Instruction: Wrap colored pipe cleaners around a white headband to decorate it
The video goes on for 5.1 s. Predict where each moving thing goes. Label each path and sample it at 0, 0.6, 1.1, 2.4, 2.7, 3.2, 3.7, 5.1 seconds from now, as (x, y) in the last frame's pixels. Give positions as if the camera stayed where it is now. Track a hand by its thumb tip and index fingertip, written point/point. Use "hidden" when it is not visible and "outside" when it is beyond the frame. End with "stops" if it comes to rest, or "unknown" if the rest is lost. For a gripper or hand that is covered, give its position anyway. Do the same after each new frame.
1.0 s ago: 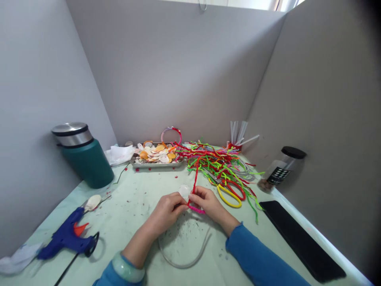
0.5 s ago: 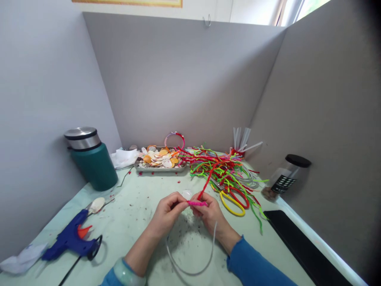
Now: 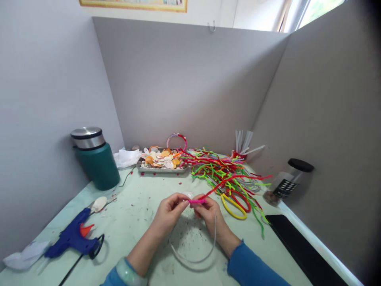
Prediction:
white headband with pink wrapping: (193, 262) (192, 262) (193, 266) (192, 257) (192, 255) (189, 250) (193, 260) (191, 270)
red pipe cleaner: (225, 181) (229, 179) (219, 184) (228, 181) (234, 182) (238, 203) (248, 212) (244, 252)
left hand: (189, 201)/(190, 202) (184, 195)/(184, 204) (190, 201)/(191, 202) (189, 199)/(189, 202) (188, 198)/(186, 203) (185, 198)/(182, 202) (188, 201)/(187, 206) (188, 205)/(185, 214)
right hand: (193, 204)/(193, 206) (191, 203)/(191, 207) (192, 204)/(192, 205) (191, 201)/(190, 206) (190, 202)/(189, 208) (186, 209)/(183, 206) (190, 202)/(191, 203) (189, 208)/(188, 207)

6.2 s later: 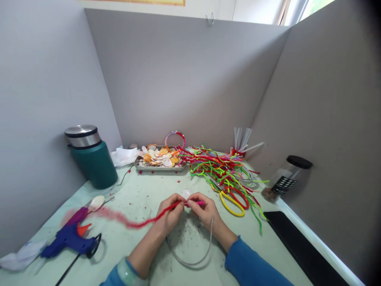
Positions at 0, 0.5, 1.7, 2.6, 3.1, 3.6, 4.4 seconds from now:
red pipe cleaner: (130, 225) (169, 241) (188, 241) (188, 241) (190, 240) (189, 242) (193, 243)
right hand: (189, 201)/(187, 203) (189, 199)/(187, 205) (190, 199)/(190, 202) (191, 199)/(190, 202) (190, 203)/(190, 202) (197, 195)/(194, 198) (193, 203)/(189, 205)

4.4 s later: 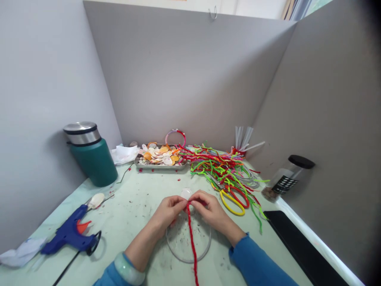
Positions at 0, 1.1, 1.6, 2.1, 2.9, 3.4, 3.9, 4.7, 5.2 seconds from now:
red pipe cleaner: (192, 241) (201, 244) (202, 244) (203, 243) (206, 243) (213, 240) (218, 179) (188, 168) (191, 170)
right hand: (193, 202)/(190, 203) (193, 204)/(190, 207) (192, 204)/(191, 206) (195, 210)/(187, 205) (192, 208)/(189, 207) (193, 207)/(190, 207) (193, 200)/(193, 207) (191, 206)/(190, 208) (190, 206)/(190, 208)

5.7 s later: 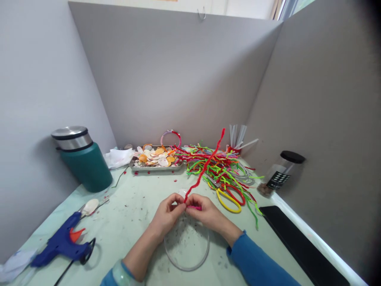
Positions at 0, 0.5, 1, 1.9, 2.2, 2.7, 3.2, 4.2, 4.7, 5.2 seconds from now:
red pipe cleaner: (206, 167) (126, 198) (128, 211) (150, 175) (161, 169) (161, 170) (161, 169) (141, 184) (154, 238) (119, 229)

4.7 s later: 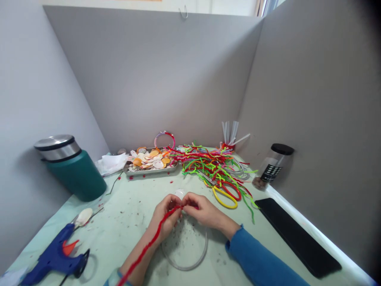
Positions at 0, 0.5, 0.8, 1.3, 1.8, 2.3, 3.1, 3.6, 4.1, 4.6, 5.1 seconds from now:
red pipe cleaner: (151, 242) (113, 238) (118, 218) (134, 193) (124, 202) (153, 175) (184, 162) (174, 170) (175, 173) (171, 174) (177, 172)

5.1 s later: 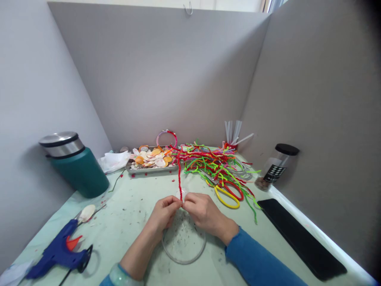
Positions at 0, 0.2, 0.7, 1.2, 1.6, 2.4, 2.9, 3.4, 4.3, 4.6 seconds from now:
red pipe cleaner: (179, 171) (179, 170) (178, 170) (188, 173) (188, 173) (179, 170) (184, 164) (179, 171) (192, 164) (191, 165)

